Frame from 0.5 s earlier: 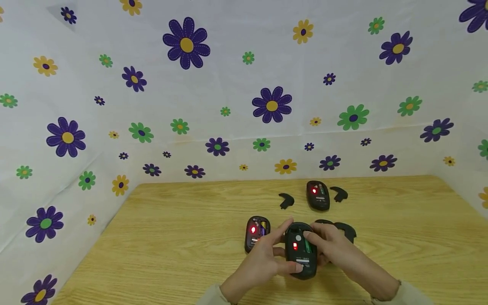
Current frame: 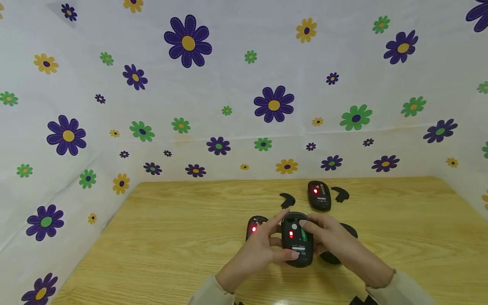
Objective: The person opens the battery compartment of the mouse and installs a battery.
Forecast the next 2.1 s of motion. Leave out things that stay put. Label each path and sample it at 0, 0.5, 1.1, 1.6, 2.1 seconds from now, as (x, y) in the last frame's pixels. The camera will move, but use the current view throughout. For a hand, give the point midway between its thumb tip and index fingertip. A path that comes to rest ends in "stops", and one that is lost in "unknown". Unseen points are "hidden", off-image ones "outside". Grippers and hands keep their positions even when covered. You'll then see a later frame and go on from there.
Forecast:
black wireless mouse with green battery: (297, 240) (283, 216) (271, 198) (266, 191) (261, 193)
left hand: (294, 227) (278, 207) (266, 194) (259, 190) (254, 193)
right hand: (297, 221) (288, 201) (280, 187) (276, 184) (271, 188)

